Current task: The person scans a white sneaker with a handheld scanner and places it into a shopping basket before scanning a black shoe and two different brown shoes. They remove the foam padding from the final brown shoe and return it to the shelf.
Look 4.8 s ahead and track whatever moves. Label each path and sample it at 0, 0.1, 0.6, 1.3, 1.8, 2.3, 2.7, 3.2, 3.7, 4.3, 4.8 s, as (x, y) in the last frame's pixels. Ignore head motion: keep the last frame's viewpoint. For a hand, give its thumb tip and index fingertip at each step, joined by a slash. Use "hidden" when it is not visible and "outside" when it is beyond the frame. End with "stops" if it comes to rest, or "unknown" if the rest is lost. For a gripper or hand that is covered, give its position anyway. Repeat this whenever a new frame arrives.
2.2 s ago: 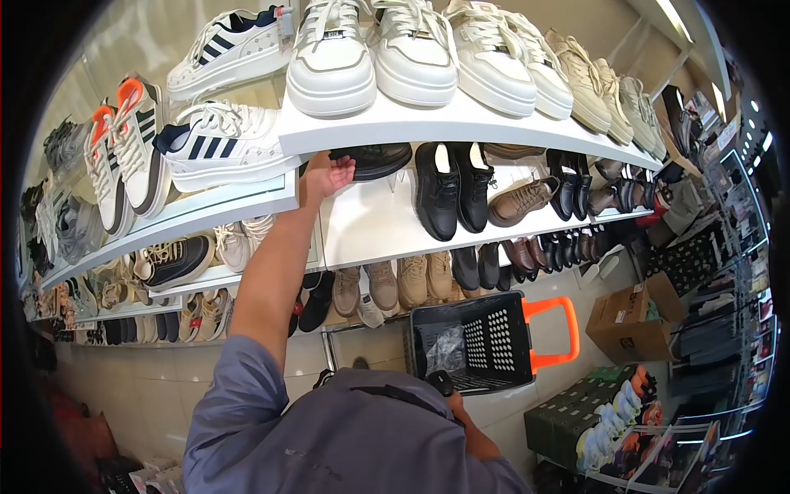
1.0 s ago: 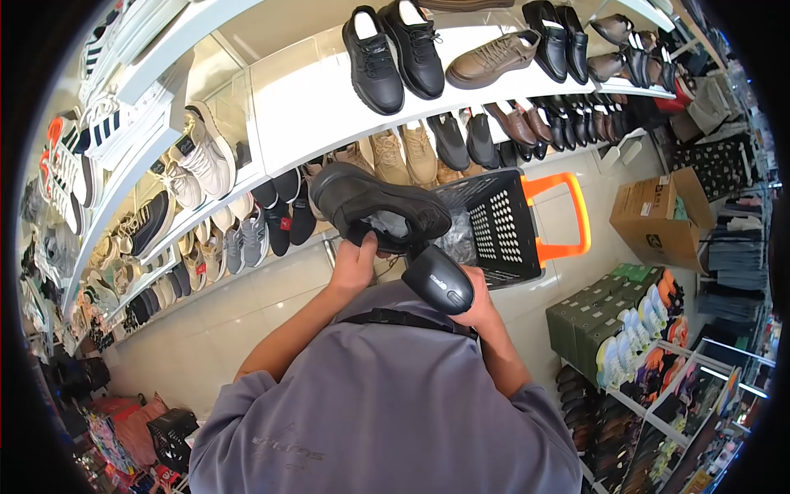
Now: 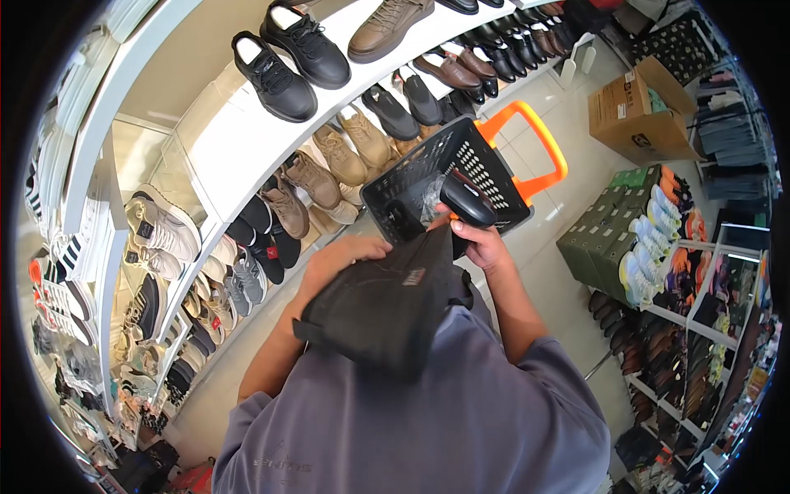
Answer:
black sneaker: (380, 303) (377, 298) (379, 312) (393, 220) (401, 224) (420, 219) (436, 229) (430, 229) (424, 209) stops
black handheld barcode scanner: (467, 201) (473, 205) (491, 213) (460, 216) (464, 231) (424, 267) (412, 286) (414, 293) (413, 296) (425, 252) (433, 257)
left hand: (376, 283)/(380, 258) (372, 276)/(377, 256) (382, 282)/(389, 259) (370, 230)/(387, 242) (390, 228)/(396, 245) (418, 223)/(424, 235) (423, 219)/(425, 227) (419, 215)/(423, 221) (418, 224)/(419, 231) (385, 225)/(385, 230) (319, 292)/(321, 297)
right hand: (454, 226)/(447, 198) (460, 229)/(454, 201) (481, 242)/(467, 210) (451, 234)/(451, 230) (455, 247)/(457, 248) (424, 281)/(424, 273) (419, 294)/(416, 286) (421, 299)/(419, 290) (418, 305)/(418, 290) (420, 267)/(428, 261) (437, 273)/(444, 261)

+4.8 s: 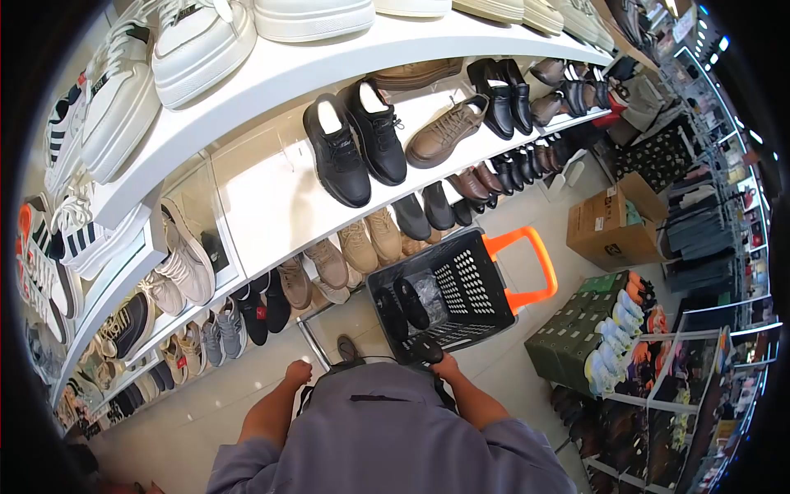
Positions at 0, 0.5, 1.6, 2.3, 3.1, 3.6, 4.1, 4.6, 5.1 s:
black handheld barcode scanner: (427, 351) (414, 354) (443, 397) (441, 410) (440, 411) (456, 418) (478, 376) (547, 265) (552, 270)
black shopping basket with orange handle: (442, 294) (442, 294) (442, 294) (442, 294) (442, 294) (442, 294) (442, 294) (444, 300) (468, 286)
left hand: (312, 366)/(313, 371) (314, 348)/(312, 350) (308, 345)/(308, 349) (281, 405)/(290, 401) (302, 396)/(305, 390) (316, 392)/(319, 389) (336, 407)/(326, 412) (388, 390)/(388, 392) (370, 416)/(371, 418)
right hand: (430, 365)/(437, 355) (414, 368)/(424, 358) (440, 411)/(441, 401) (435, 429)/(438, 422) (436, 433)/(439, 419) (443, 445)/(442, 424) (476, 400)/(470, 380) (540, 283)/(544, 275) (550, 286)/(556, 282)

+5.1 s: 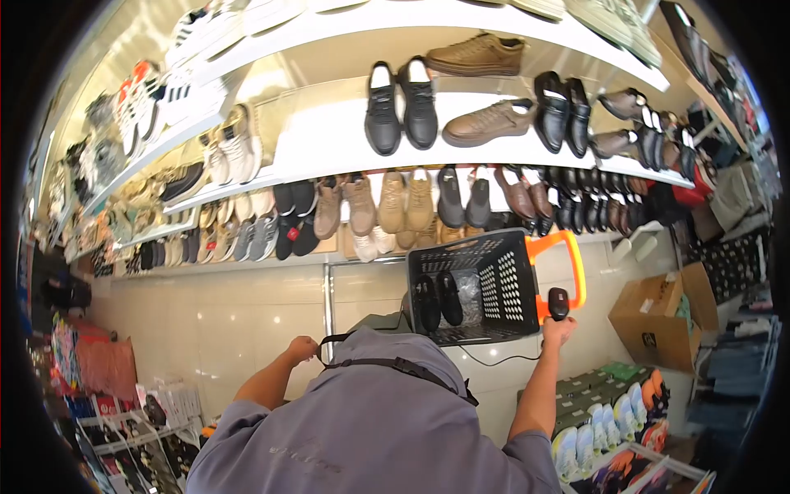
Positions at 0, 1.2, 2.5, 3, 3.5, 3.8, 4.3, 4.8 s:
black handheld barcode scanner: (558, 304) (603, 266) (615, 265) (619, 265) (597, 233) (600, 229) (605, 220) (614, 211)
black shopping basket with orange handle: (474, 288) (523, 266) (555, 258) (560, 254) (623, 221) stops
brown lace-up shoe: (489, 122) (489, 122) (491, 122) (521, 146) (568, 175) (600, 216) (559, 193) (572, 173)
left hand: (316, 345)/(317, 350) (380, 265)/(378, 271) (513, 107)/(526, 131) (525, 156)/(528, 174) (571, 220)/(578, 205) (568, 239)/(574, 225) (563, 201)/(567, 195) (556, 190)/(551, 173)
right hand: (548, 319)/(558, 319) (600, 282)/(612, 277) (611, 280)/(623, 272) (614, 279)/(631, 267) (584, 242)/(582, 227) (600, 232)/(591, 216) (587, 230)/(590, 209) (600, 222)/(594, 198)

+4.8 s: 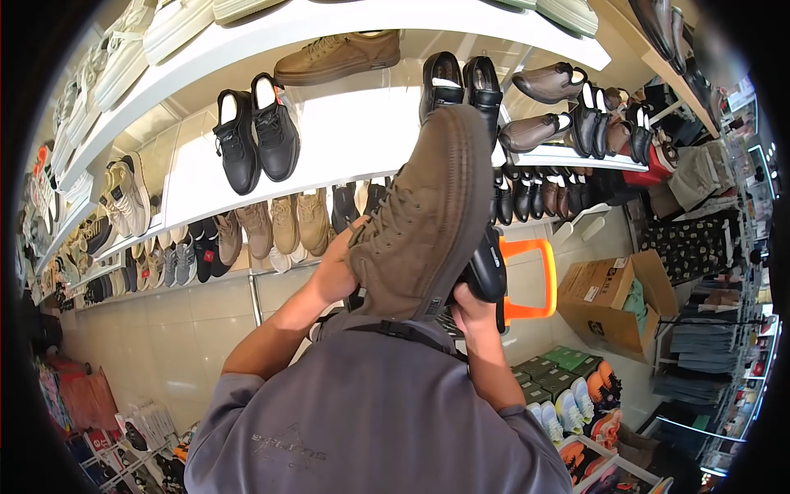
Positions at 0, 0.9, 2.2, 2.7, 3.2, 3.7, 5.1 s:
black handheld barcode scanner: (486, 266) (482, 259) (476, 258) (468, 264) (476, 273) (432, 297) (486, 297)
brown lace-up shoe: (422, 216) (401, 197) (431, 231) (418, 213) (414, 219) (390, 203) (375, 241)
left hand: (383, 254)/(390, 219) (397, 237)/(378, 185) (381, 280)/(405, 220) (377, 265)/(400, 225) (353, 285)/(376, 231) (355, 221)/(379, 214) (320, 184)/(317, 198)
right hand: (452, 291)/(461, 242) (449, 278)/(456, 255) (455, 264)/(451, 251) (452, 274)/(434, 254) (445, 305)/(452, 255) (411, 294)/(430, 261) (454, 318)/(459, 288)

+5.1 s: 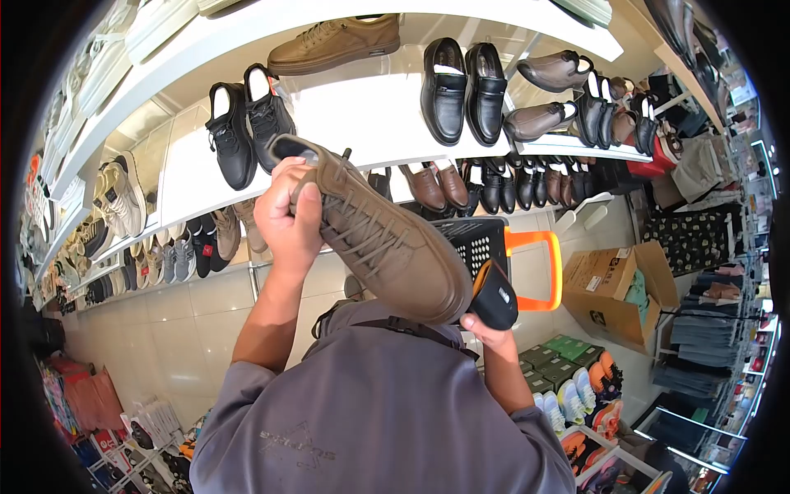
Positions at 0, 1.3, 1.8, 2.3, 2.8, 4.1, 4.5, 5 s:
black handheld barcode scanner: (494, 296) (485, 285) (539, 308) (539, 288) (548, 303) (531, 285) stops
black shopping basket with orange handle: (467, 257) (467, 257) (467, 257) (476, 263) (481, 254) (463, 255) (452, 266) (456, 280)
brown lace-up shoe: (377, 235) (396, 263) (427, 274) (443, 276) (451, 267) (439, 269) stops
brown lace-up shoe with price tag: (333, 44) (333, 44) (333, 44) (333, 44) (333, 44) (333, 44) (322, 60) (319, 67)
left hand: (317, 184)/(315, 198) (373, 234)/(366, 251) (415, 269)/(407, 275) (443, 280)/(440, 278) (452, 271)/(450, 269) (454, 211)/(455, 207) (388, 34)/(396, 55) (378, 26)/(391, 37)
right hand: (461, 319)/(465, 287) (467, 297)/(474, 292) (523, 309)/(525, 306) (532, 293)/(550, 282) (536, 298)/(549, 292) (525, 292)/(541, 282) (524, 298)/(539, 284) (521, 299)/(547, 286)

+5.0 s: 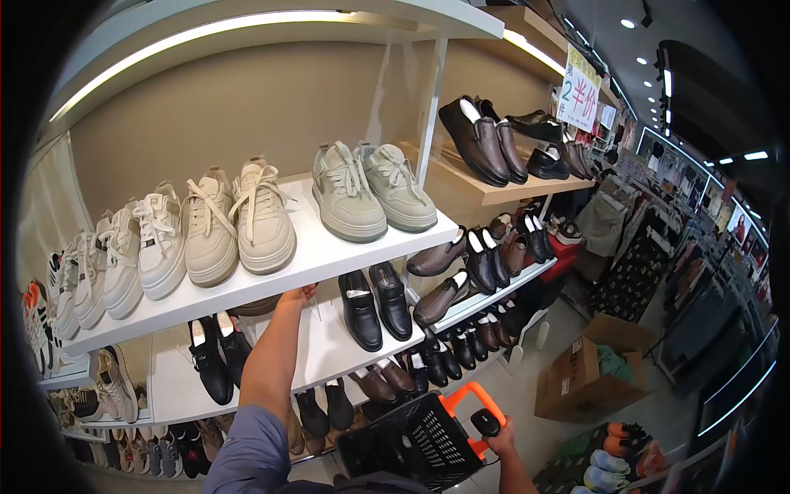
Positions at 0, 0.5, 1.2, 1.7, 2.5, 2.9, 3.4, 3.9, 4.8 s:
black handheld barcode scanner: (485, 422) (473, 430) (450, 419) (458, 410) (465, 387) (462, 404) (428, 427) (481, 407) (504, 397)
black shopping basket with orange handle: (411, 445) (421, 436) (395, 431) stops
brown lace-up shoe with price tag: (265, 304) (312, 360) (404, 396) (410, 401) (343, 291) (377, 274) (364, 280) (390, 324) (442, 399)
left hand: (299, 268)/(310, 275) (339, 379)/(354, 388) (403, 462)/(387, 461) (401, 446)/(404, 428) (344, 344)/(340, 317) (372, 337)/(322, 287) (380, 343)/(334, 297) (376, 358)/(397, 343) (416, 396)/(435, 400)
right hand: (482, 437)/(501, 418) (473, 439)/(490, 415) (441, 433)/(428, 418) (437, 431)/(441, 402) (438, 405)/(445, 381) (433, 428)/(441, 401) (406, 446)/(406, 429) (448, 422)/(463, 385) (480, 405)/(482, 391)

